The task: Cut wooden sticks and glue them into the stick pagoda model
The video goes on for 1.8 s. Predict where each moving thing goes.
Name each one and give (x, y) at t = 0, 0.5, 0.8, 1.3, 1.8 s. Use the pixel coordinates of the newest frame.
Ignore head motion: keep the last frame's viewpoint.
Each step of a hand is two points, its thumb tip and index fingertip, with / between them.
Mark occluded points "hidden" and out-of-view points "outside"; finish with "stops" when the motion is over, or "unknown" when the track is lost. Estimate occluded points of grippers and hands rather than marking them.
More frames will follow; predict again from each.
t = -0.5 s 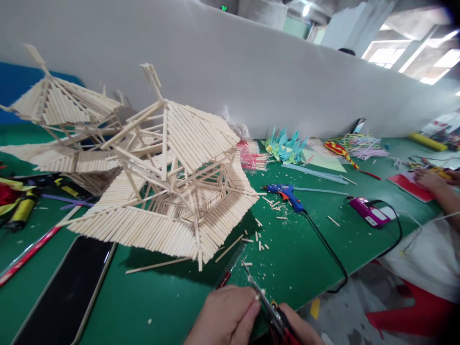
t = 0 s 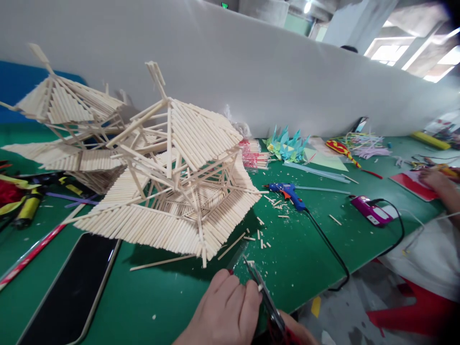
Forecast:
red and yellow handled scissors: hidden hidden (299, 247) (299, 244) (306, 278)
short wooden stick piece: (259, 287) (244, 275) (249, 270) (255, 269) (259, 264)
left hand: (254, 297)/(255, 288) (239, 286)/(245, 285) (252, 268)/(258, 287) (257, 268)/(262, 283) (259, 270)/(266, 271)

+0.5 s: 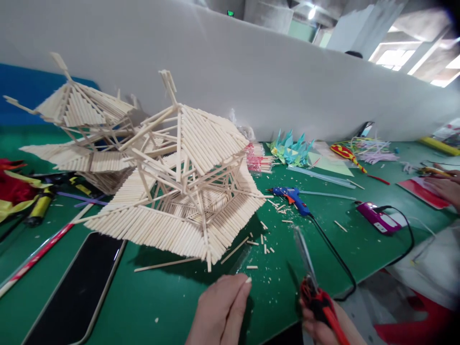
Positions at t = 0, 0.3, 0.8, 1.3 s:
red and yellow handled scissors: hidden (305, 254) (304, 251) (312, 287)
short wooden stick piece: (249, 281) (255, 276) (260, 275) (264, 270)
left hand: (244, 292)/(250, 291) (257, 274)/(263, 294) (263, 274)/(267, 290) (265, 276)/(271, 277)

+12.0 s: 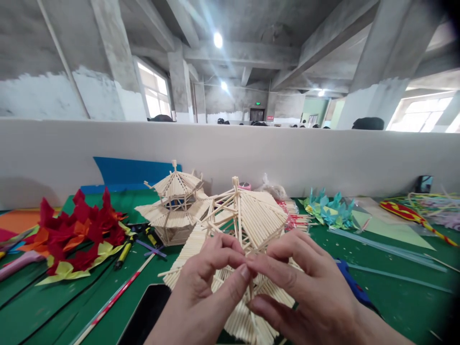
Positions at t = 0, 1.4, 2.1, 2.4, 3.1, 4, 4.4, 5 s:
left hand: (246, 264)/(254, 283) (231, 256)/(247, 241) (233, 255)/(246, 241) (234, 253)/(247, 237) (229, 246)/(236, 233) (235, 238)/(241, 235) stops
right hand: (255, 299)/(247, 266) (256, 253)/(241, 228) (260, 253)/(251, 218) (256, 254)/(247, 221) (265, 254)/(266, 241) (254, 248)/(251, 256) (253, 245)/(250, 254) (252, 244)/(254, 257)

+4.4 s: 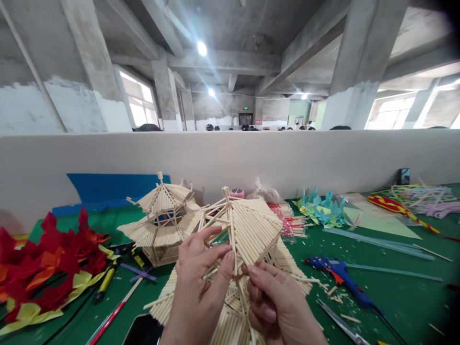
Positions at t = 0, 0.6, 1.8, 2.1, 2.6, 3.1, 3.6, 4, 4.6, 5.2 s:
left hand: (228, 257)/(235, 251) (228, 259)/(235, 251) (228, 259)/(237, 255) (223, 264)/(228, 249) (231, 274)/(238, 259) (225, 270)/(234, 252) (230, 240)/(225, 221) (235, 243)/(231, 217) (238, 242)/(226, 214) (210, 274)/(239, 256)
right hand: (248, 264)/(247, 273) (248, 264)/(251, 277) (244, 269)/(247, 285) (247, 274)/(247, 282) (245, 268)/(250, 283) (245, 269)/(248, 282) (245, 269)/(248, 287) stops

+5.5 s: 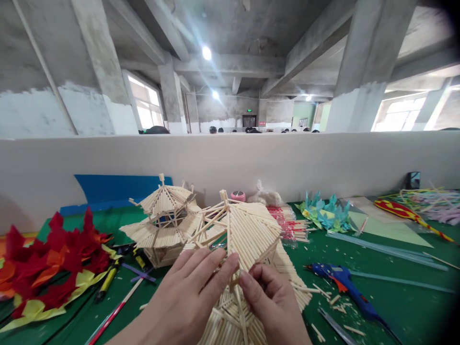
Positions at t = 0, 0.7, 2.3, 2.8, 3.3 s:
left hand: (209, 281)/(236, 260) (209, 278)/(235, 262) (258, 315)/(265, 300) unknown
right hand: (242, 274)/(246, 293) (242, 274)/(247, 295) (383, 303)/outside outside outside/(332, 321)

